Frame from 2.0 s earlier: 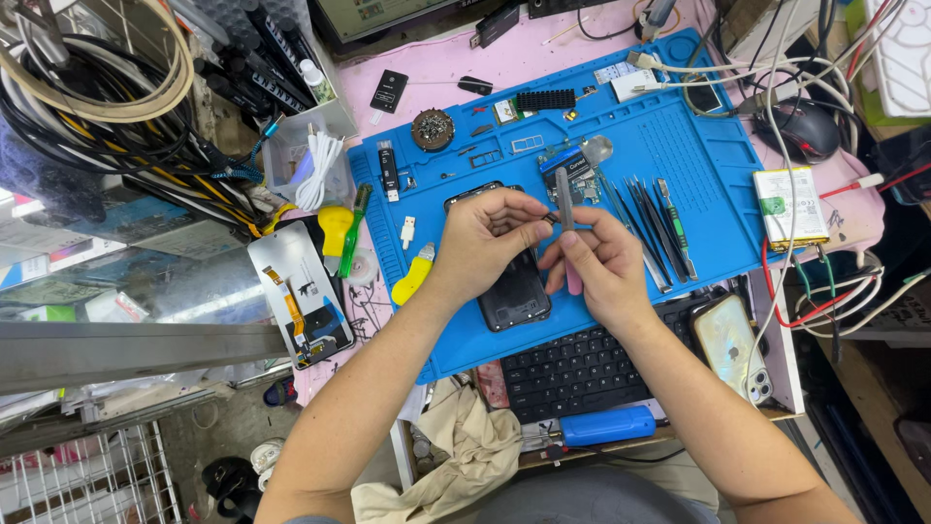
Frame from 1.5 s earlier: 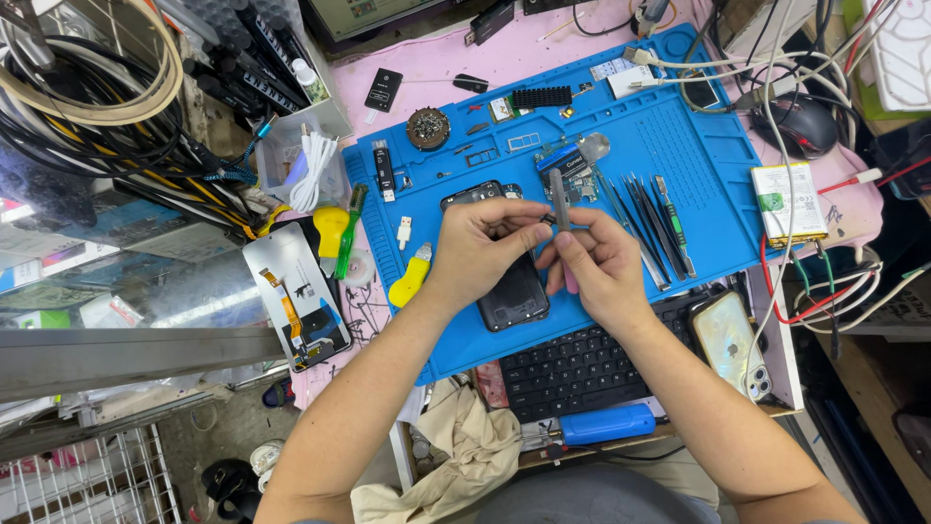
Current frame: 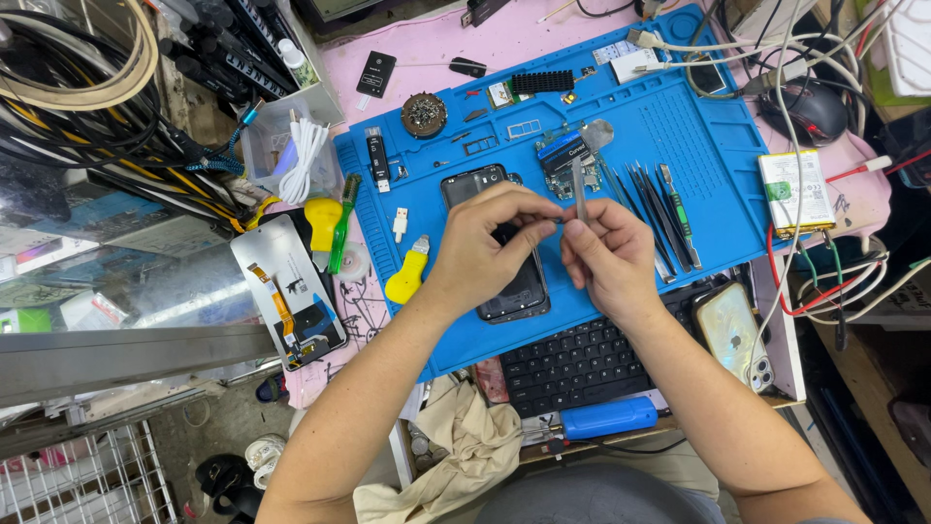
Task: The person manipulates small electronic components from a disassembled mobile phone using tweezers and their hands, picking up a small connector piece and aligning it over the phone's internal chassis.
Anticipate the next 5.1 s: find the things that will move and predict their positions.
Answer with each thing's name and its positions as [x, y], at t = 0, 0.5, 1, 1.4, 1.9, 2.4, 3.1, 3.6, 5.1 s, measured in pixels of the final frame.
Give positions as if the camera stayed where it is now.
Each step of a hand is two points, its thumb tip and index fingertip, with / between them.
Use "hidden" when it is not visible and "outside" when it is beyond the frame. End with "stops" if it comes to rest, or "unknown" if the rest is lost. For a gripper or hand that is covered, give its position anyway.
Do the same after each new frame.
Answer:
small black phone component: [560, 221] [541, 208] [336, 133] hidden hidden hidden hidden [526, 128] [572, 167]
flat metal tool with pink handle: [582, 213] [566, 221] [565, 229] [567, 238] [508, 297] hidden hidden hidden hidden
black tweezers: [659, 217] [659, 217] [659, 217] [659, 217] [659, 217] [659, 217] [659, 217] [659, 217] [717, 239]
left hand: [551, 229]/[558, 210] [539, 216]/[543, 194] [359, 136]/[337, 118] [397, 251]/[391, 240] [428, 289]/[433, 291] [371, 248]/[343, 252] [446, 216]/[431, 201] [528, 141]/[522, 116] [566, 178]/[574, 153]
right hand: [571, 215]/[559, 211] [569, 219]/[561, 202] [566, 217]/[560, 204] [564, 229]/[542, 203] [548, 264]/[525, 249] [552, 270]/[531, 276] [549, 269]/[527, 271] [560, 260]/[541, 260] [721, 181]/[703, 179]

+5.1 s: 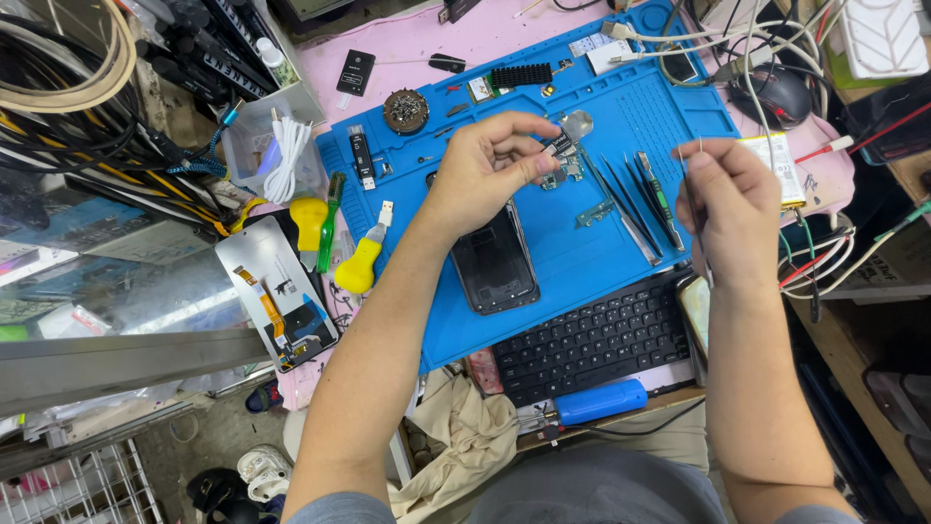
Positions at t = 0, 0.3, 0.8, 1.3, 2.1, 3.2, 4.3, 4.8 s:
small black phone component: [554, 150] [563, 161] [573, 168] [569, 177] [562, 198] [557, 205] [573, 185] [575, 194]
black tweezers: [697, 215] [630, 238] [604, 229] [606, 234] [621, 225] [629, 194] [634, 201] [627, 208]
left hand: [549, 161]/[556, 137] [557, 173]/[563, 146] [563, 181]/[563, 162] [559, 183]/[564, 166] [554, 195]/[561, 192] [554, 198]/[560, 194] [569, 196]/[581, 172] [568, 191]/[579, 184]
right hand: [696, 156]/[679, 156] [623, 199]/[606, 184] [585, 190]/[580, 166] [582, 187]/[576, 173] [569, 211]/[575, 196] [590, 206]/[569, 197] [582, 186]/[586, 184] [588, 198]/[588, 196]

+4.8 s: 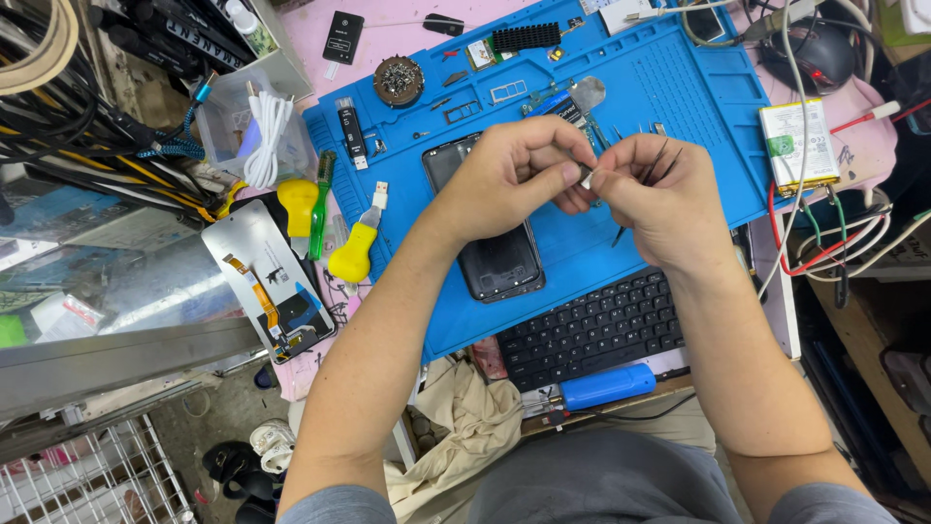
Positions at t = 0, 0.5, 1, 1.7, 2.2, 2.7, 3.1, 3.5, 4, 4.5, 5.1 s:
small black phone component: [585, 173] [579, 171] [576, 168] [574, 161] [579, 172] [563, 153] [571, 162] [578, 171] [587, 180] [583, 155] [583, 161]
black tweezers: [642, 186] [639, 198] [644, 199] [650, 205] [648, 196] [640, 203] [640, 200] [645, 208] [633, 208] [609, 230] [608, 230]
left hand: [577, 171]/[590, 163] [570, 169]/[584, 161] [571, 179]/[586, 154] [570, 174]/[580, 148] [574, 184]/[586, 162] [560, 162]/[566, 141] [573, 184]/[575, 181] [577, 177]/[574, 180] [575, 180]/[574, 174] [575, 163]/[570, 156] [577, 166]/[568, 159]
right hand: [600, 177]/[600, 175] [601, 190]/[604, 188] [610, 190]/[612, 188] [621, 199]/[626, 193] [598, 184]/[589, 166] [597, 196]/[601, 191] [586, 197]/[600, 177] [596, 196]/[597, 176] [593, 202]/[599, 154] [598, 189]/[581, 133] [597, 187]/[588, 163]

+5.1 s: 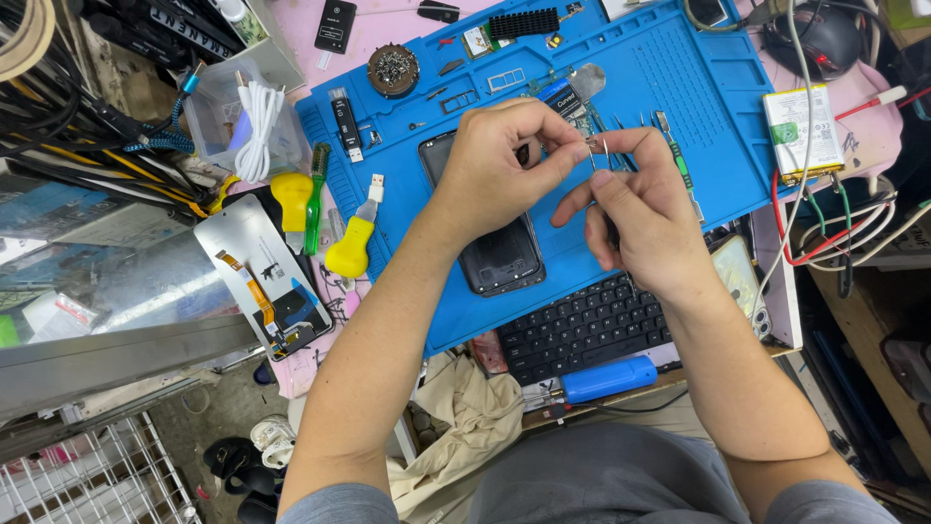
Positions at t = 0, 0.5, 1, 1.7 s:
small black phone component: [589, 146] [596, 156] [598, 163] hidden
black tweezers: [614, 218] [620, 215] [618, 221] [650, 176]
right hand: [603, 173]/[594, 147] [617, 158]/[607, 139] [608, 168]/[585, 121] [601, 166]/[608, 166]

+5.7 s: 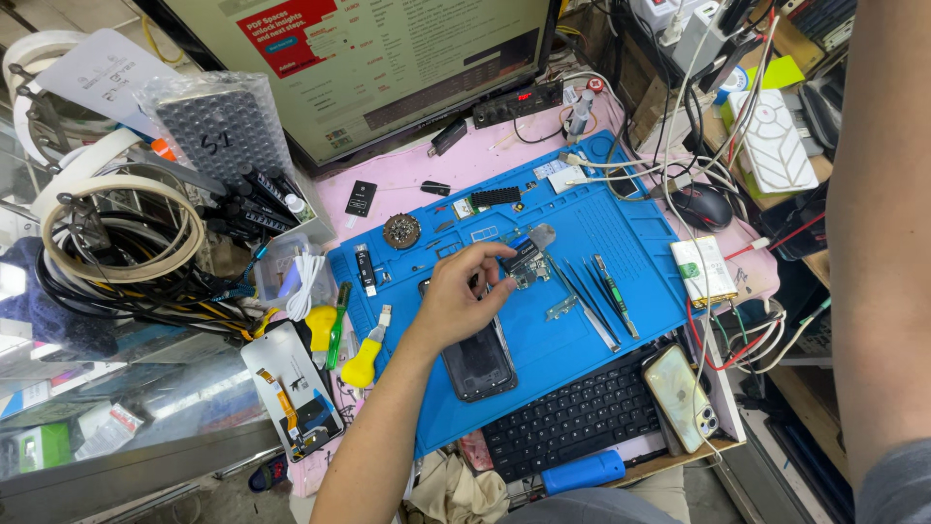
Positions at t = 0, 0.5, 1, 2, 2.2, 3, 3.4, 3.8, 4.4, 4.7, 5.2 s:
small black phone component: hidden hidden hidden [534, 302] [528, 305] [541, 328] [540, 333] [538, 337] [536, 335] [539, 336] [542, 341]
left hand: [513, 288]/[514, 254] [511, 291]/[511, 255] [499, 285]/[502, 252] [522, 311]/[527, 283] [525, 313]/[533, 294] [537, 342]/[547, 313] [538, 348]/[544, 323] [540, 355]/[548, 328] stops

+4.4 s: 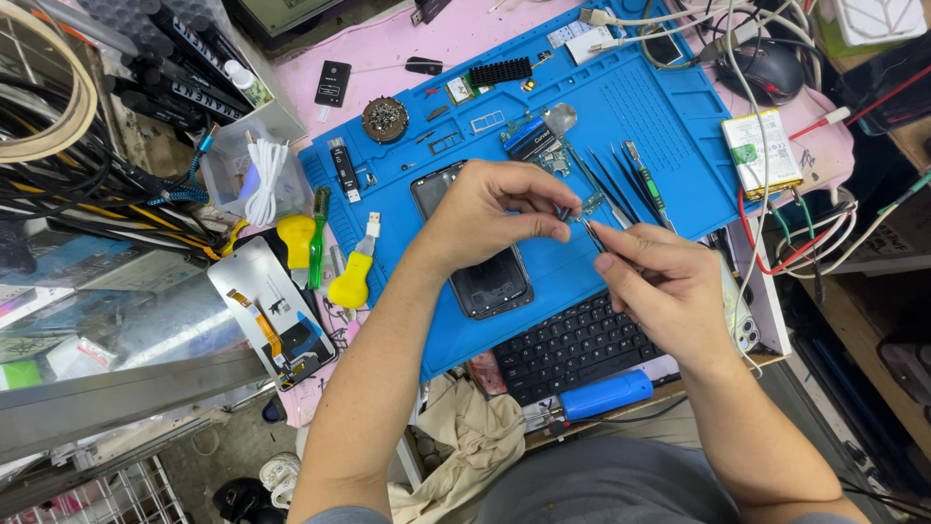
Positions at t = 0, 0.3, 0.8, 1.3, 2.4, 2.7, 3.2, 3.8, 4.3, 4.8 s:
small black phone component: [564, 214] [567, 215] [571, 221] [568, 208] [571, 219] [571, 226] [574, 222] [573, 228] [576, 230] [585, 224]
black tweezers: [612, 266] [612, 270] [612, 276] [617, 276] [609, 273] [610, 274] [621, 247] [617, 246] [618, 247] [619, 226]
left hand: [565, 233]/[576, 204] [566, 237]/[583, 200] [567, 238]/[583, 207] [564, 223]/[582, 190] [566, 236]/[577, 211] [563, 238]/[578, 217] [567, 233]/[579, 210] [568, 239]/[571, 222] [570, 241]/[577, 221] [581, 235]/[578, 218]
right hand: [599, 262]/[590, 228] [598, 266]/[589, 233] [599, 267]/[589, 229] [607, 256]/[593, 222] [598, 257]/[584, 230] [602, 259]/[584, 239] [591, 242]/[589, 227] [580, 227]/[583, 239] [580, 232]/[586, 232] [592, 220]/[592, 230]

